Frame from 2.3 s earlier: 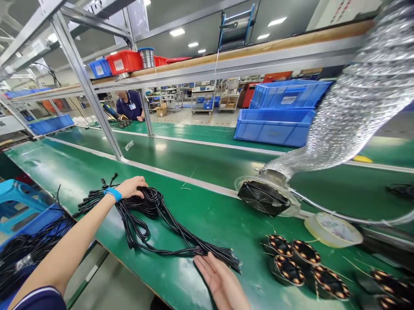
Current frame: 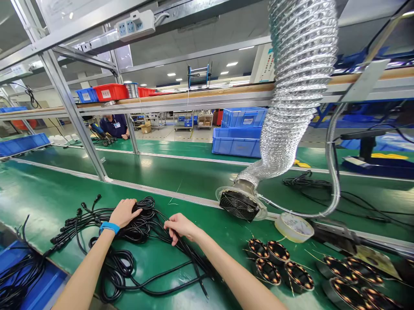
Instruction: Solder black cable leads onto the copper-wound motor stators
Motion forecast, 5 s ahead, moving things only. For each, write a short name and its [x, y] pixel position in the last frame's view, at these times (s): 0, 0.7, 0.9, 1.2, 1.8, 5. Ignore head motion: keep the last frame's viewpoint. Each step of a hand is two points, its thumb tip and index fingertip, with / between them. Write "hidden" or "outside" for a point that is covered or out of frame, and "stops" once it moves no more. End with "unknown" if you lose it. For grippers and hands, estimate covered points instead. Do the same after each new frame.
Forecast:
bundle of black cables: [136, 228] [136, 228] [136, 225] [137, 229] [146, 229] [146, 229]
left hand: [141, 209]/[137, 205] [136, 207]/[133, 201] [139, 202]/[134, 197] [152, 201]/[150, 199] [186, 248]/[186, 251] [179, 205]/[180, 204]
right hand: [163, 225]/[167, 230] [173, 222]/[177, 226] [175, 222]/[177, 226] [176, 227]/[178, 231] [180, 225]/[180, 228] outside

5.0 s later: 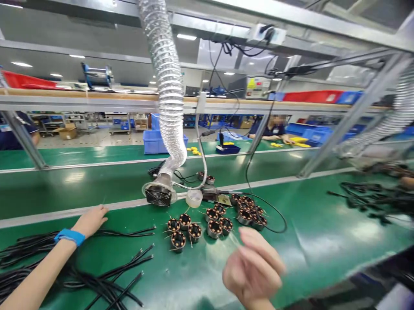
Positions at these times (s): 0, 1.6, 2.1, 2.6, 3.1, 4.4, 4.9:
soldering iron: [221, 193] hidden [238, 247] [179, 233] [166, 232] [154, 230] [154, 227]
copper-wound motor stator: [173, 226] [173, 226] [173, 226] [173, 225] hidden [146, 230] [146, 229]
thin solder wire: hidden [155, 206] [131, 191] [117, 212] [116, 209] [116, 213] [120, 213]
left hand: [104, 218]/[107, 217] [177, 240]/[179, 243] [156, 214]/[155, 217] [138, 248]/[137, 249] [140, 223]/[144, 229] [138, 230]/[133, 238] [141, 225]/[139, 233]

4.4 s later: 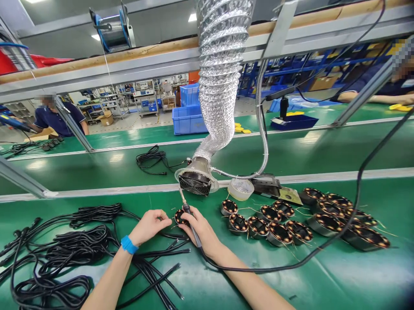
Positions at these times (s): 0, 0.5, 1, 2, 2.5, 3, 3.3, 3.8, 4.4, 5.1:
soldering iron: [190, 220] [191, 217] [192, 215] [197, 220] [189, 215] [184, 215] [180, 214] [179, 215] [183, 213] [207, 225]
thin solder wire: [149, 198] [153, 199] [158, 199] [159, 192] [158, 190] [154, 191] [155, 193] [157, 192] [157, 190] [157, 188]
left hand: [173, 220]/[168, 225] [177, 214]/[174, 221] [176, 210]/[177, 219] [168, 230]/[165, 233] [173, 221]/[173, 225] [173, 221]/[170, 221] [174, 222]/[171, 225] [173, 220]/[170, 224] [175, 215]/[173, 220] [173, 208]/[171, 211]
right hand: [183, 223]/[179, 218] [183, 222]/[180, 218] [183, 222]/[181, 219] [188, 222]/[185, 219] [180, 217]/[178, 216] [170, 219]/[171, 212] [173, 215]/[168, 213] [175, 214]/[168, 213] [179, 214]/[172, 211] [195, 214]/[187, 211]

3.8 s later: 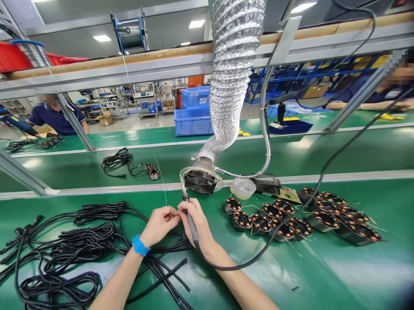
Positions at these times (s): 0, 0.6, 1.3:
soldering iron: [188, 211] [192, 210] [216, 221]
left hand: [181, 217]/[177, 221] [183, 212]/[180, 217] [180, 205]/[178, 209]
right hand: [183, 211]/[177, 209] [188, 210]/[181, 207] [204, 210]/[195, 208]

